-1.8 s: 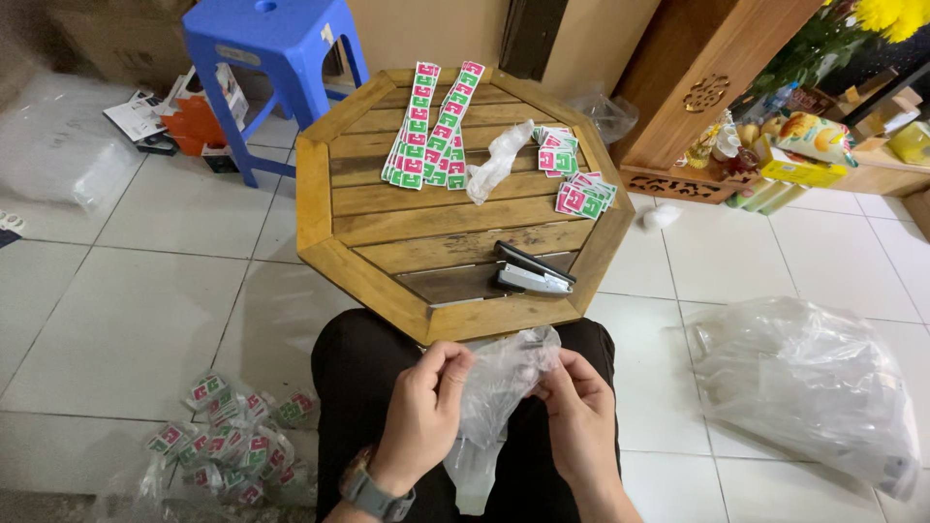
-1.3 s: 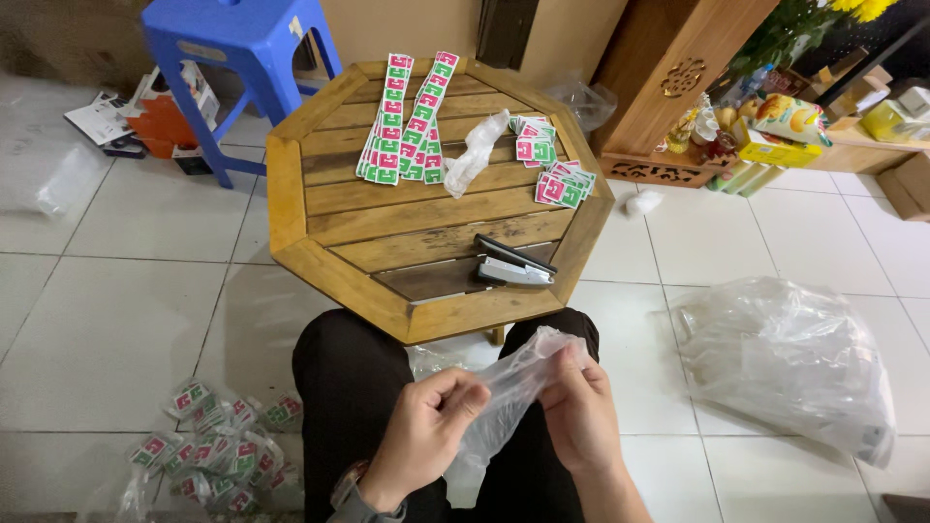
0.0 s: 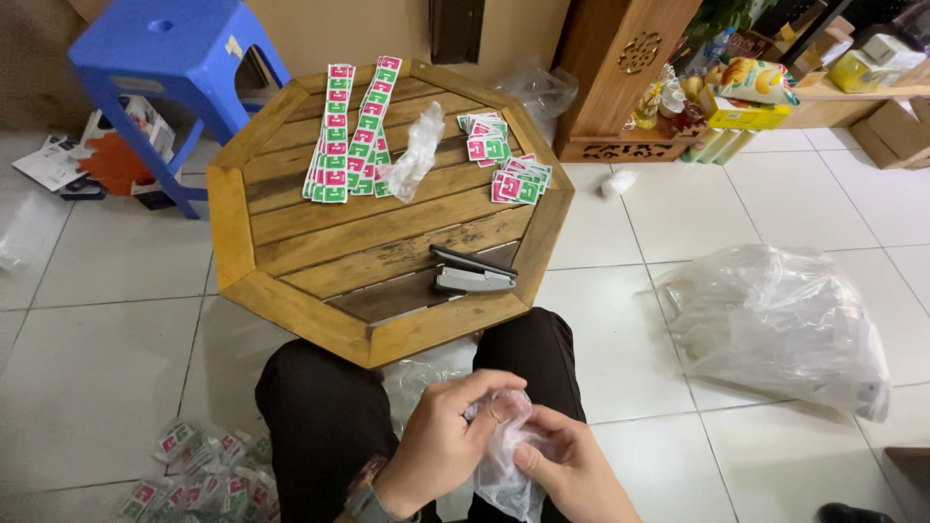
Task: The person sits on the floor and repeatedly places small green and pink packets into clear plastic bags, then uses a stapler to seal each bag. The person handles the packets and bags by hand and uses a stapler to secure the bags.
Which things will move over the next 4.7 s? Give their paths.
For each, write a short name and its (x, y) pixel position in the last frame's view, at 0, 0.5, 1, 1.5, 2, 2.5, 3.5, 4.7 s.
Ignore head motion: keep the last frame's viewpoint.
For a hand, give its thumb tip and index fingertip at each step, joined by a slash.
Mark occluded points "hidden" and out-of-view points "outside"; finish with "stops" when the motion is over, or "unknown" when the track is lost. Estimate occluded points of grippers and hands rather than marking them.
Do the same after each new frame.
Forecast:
stack of green and pink packets: (520, 180) (520, 180) (527, 193) (427, 212) (432, 322) (445, 326) (432, 309) (493, 453)
small clear plastic bag: (507, 453) (522, 411) (509, 424) (474, 430) (421, 441) (410, 437) (426, 429) (563, 405)
left hand: (506, 390)/(505, 368) (514, 219)/(518, 179) (517, 208)/(523, 170) (438, 235)/(443, 211) (421, 337)/(437, 305) (462, 347)/(459, 308) (433, 323)/(438, 284) (508, 450)/(514, 426)
right hand: (517, 451)/(506, 420) (561, 435)/(557, 425) (552, 454)/(550, 447) (577, 454)/(565, 465) (448, 384)/(479, 311) (443, 376)/(478, 303) (466, 369)/(487, 309) (517, 444)/(547, 434)

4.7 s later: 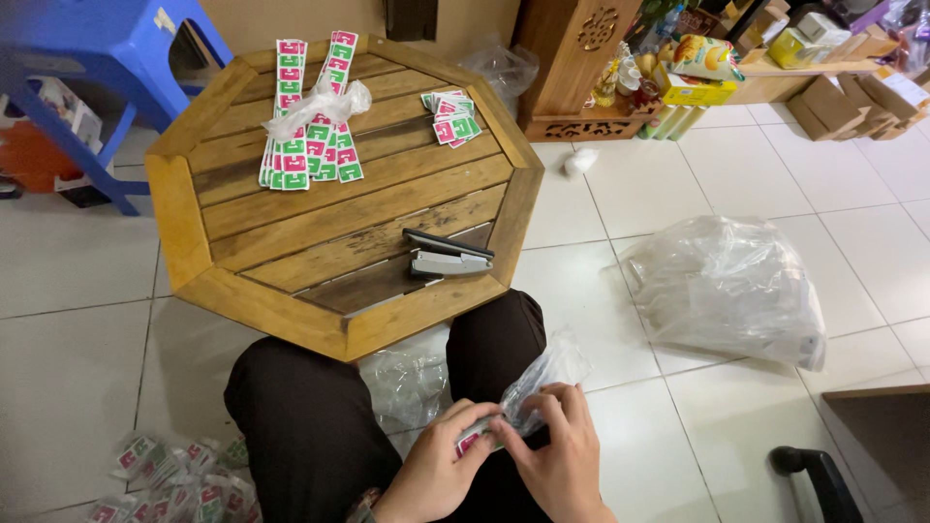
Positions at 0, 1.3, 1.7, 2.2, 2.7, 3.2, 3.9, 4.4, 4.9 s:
stack of green and pink packets: (475, 434) (479, 447) (482, 420) (482, 433) (488, 424) (476, 408) (512, 395) (507, 438) (507, 442)
small clear plastic bag: (541, 381) (534, 357) (545, 382) (562, 380) (530, 361) (533, 391) (513, 432) (498, 435) (515, 412)
left hand: (490, 429)/(494, 405) (495, 452)/(500, 440) (491, 417)/(487, 377) (492, 439)/(490, 377) (495, 418)/(496, 397) (471, 407)/(470, 385) (503, 412)/(497, 391) (502, 426)/(502, 408) (515, 429)/(511, 417)
right hand: (498, 423)/(527, 410) (536, 419)/(539, 423) (514, 436)/(517, 437) (499, 447)/(508, 436) (521, 436)/(517, 407) (483, 454)/(491, 448) (507, 409)/(492, 382) (528, 392)/(500, 384) (540, 405)/(507, 387)

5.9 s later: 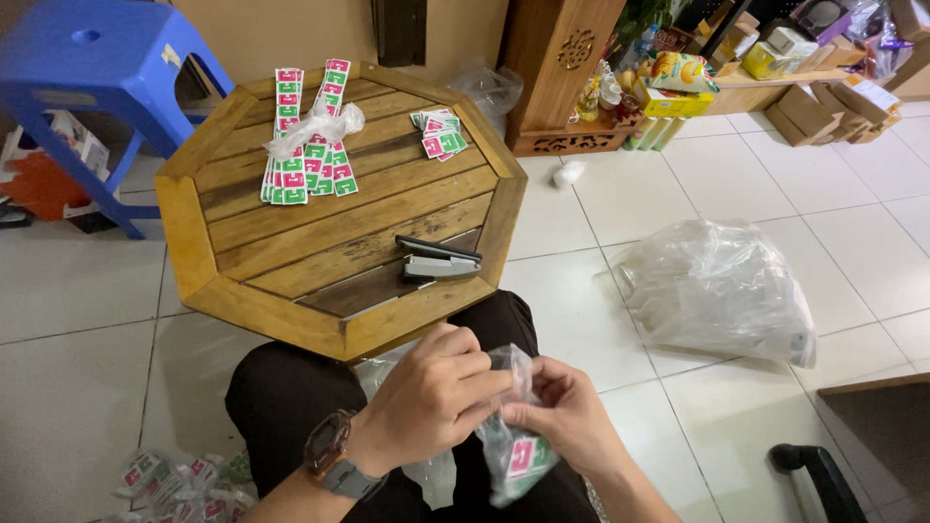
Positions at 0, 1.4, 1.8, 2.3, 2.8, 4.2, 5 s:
stack of green and pink packets: (525, 462) (554, 483) (564, 501) (575, 488) (571, 487) (499, 491) (436, 448)
small clear plastic bag: (516, 429) (513, 426) (522, 464) (529, 466) (545, 473) (500, 485) (439, 443)
left hand: (503, 398)/(504, 386) (458, 394)/(472, 330) (489, 443)/(507, 435) (469, 459)/(478, 458) (503, 459)/(496, 452) (491, 452)/(500, 441) (430, 415)/(434, 407)
right hand: (510, 402)/(503, 391) (524, 457)/(511, 448) (528, 477)/(521, 476) (539, 455)/(525, 465) (532, 452)/(518, 460) (510, 457)/(507, 430) (487, 376)/(498, 344)

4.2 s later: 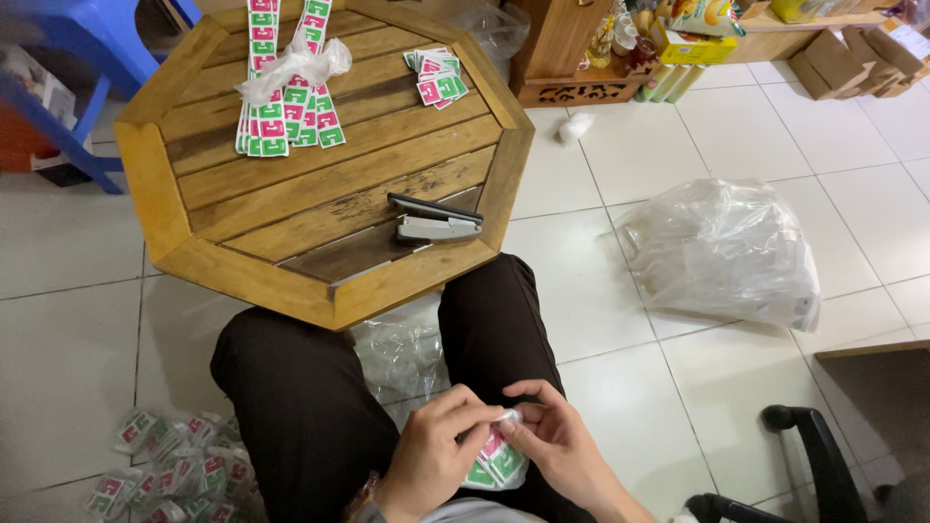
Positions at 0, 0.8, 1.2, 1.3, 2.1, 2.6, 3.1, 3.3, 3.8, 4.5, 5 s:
black and silver stapler: (434, 219) (434, 219) (423, 237) (407, 304) (415, 406) (382, 386) (437, 203) (434, 199) (440, 202) (440, 202) (457, 202)
stack of green and pink packets: (496, 458) (432, 417) (361, 438) (350, 443) (363, 462) (285, 472) hidden hidden hidden hidden hidden
small clear plastic bag: (497, 452) (434, 412) (367, 430) (356, 434) (369, 455) (289, 467) hidden hidden hidden hidden hidden
small clear plastic bag: hidden hidden hidden hidden hidden hidden hidden hidden hidden (497, 301) (515, 315)
crumpled clear plastic bag: (295, 68) (295, 68) (295, 68) (295, 68) (295, 68) (295, 68) (295, 68) (295, 68) (375, 202) (354, 252) (322, 255)
left hand: (488, 421)/(497, 409) (425, 384)/(429, 376) (372, 394)/(369, 387) (361, 397)/(357, 394) (393, 433)/(385, 432) (300, 470)/(292, 422) (153, 304)/(130, 281) (275, 149)/(264, 119) (336, 231)/(341, 219) (336, 260)/(312, 234) (451, 213)/(462, 169)
right hand: (508, 423)/(504, 396) (485, 344)/(497, 310) (427, 267)/(425, 225) (432, 313)/(416, 289) (424, 404)/(412, 398) (402, 401)/(380, 360) (438, 226)/(445, 176) (449, 239)/(457, 188) (462, 279)/(486, 214) (522, 272)/(495, 285) (543, 282)/(511, 297)

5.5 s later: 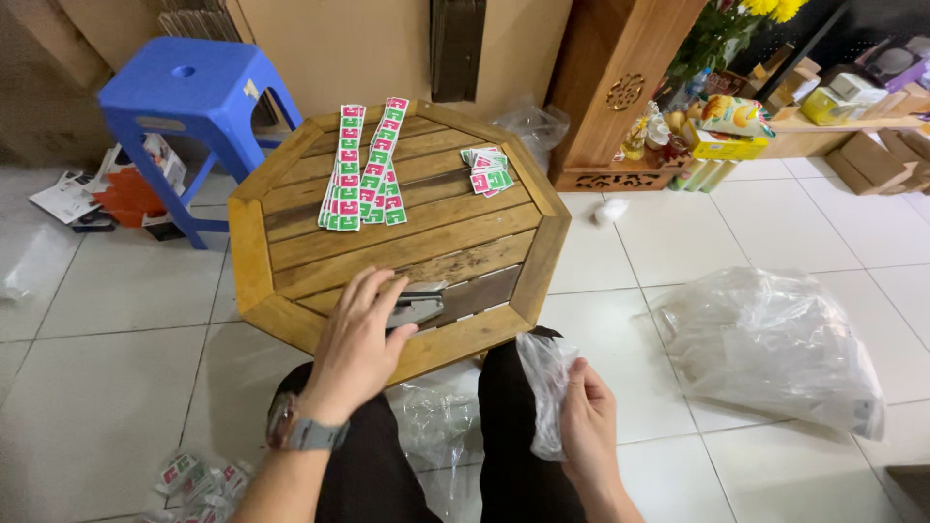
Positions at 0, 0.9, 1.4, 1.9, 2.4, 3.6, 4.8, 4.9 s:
stack of green and pink packets: (487, 170) (487, 170) (487, 170) (487, 170) (487, 170) (490, 172) (503, 316) (502, 322)
small clear plastic bag: (546, 389) (507, 383) (501, 398) (544, 356) (552, 397) (574, 471) (539, 433) (535, 429)
left hand: (428, 325)/(410, 277) (472, 350)/(474, 320) (453, 336)/(461, 336) (502, 364)/(447, 293) (530, 433)/(533, 396) (489, 189)/(475, 145) (498, 337)/(500, 295) (496, 339)/(501, 298)
right hand: (581, 364)/(549, 378) (570, 403)/(563, 375) (558, 423)/(561, 375) (555, 432)/(565, 400) (577, 425)/(564, 413) (581, 459)/(578, 464) (544, 407)/(537, 403) (536, 396)/(529, 392)

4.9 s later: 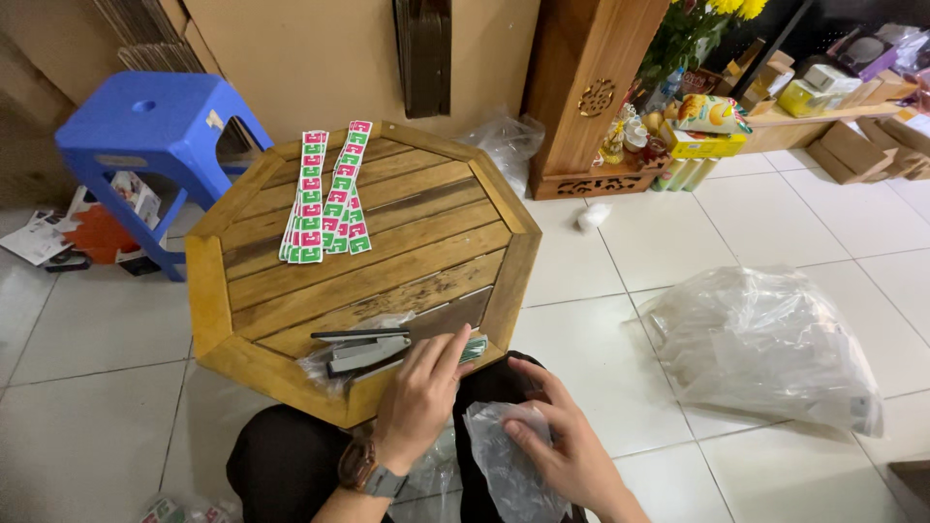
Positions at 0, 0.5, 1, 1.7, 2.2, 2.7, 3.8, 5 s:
stack of green and pink packets: (471, 349) (477, 356) (447, 385) (470, 474) (458, 480) (481, 485) (503, 492) (505, 494)
small clear plastic bag: (510, 461) (502, 471) (521, 461) (540, 487) (542, 504) (534, 516) outside outside
left hand: (466, 366)/(468, 323) (481, 371)/(479, 322) (470, 390)/(479, 347) (493, 479)/(506, 431) (484, 491)/(489, 430) (495, 499)/(502, 459) (511, 481)/(512, 460) (512, 476)/(507, 469)
right hand: (509, 424)/(503, 420) (472, 422)/(472, 413) (508, 420)/(508, 414) (520, 467)/(523, 443) (528, 498)/(528, 462) (518, 510)/(522, 476) (516, 479)/(500, 455) (516, 487)/(501, 439)

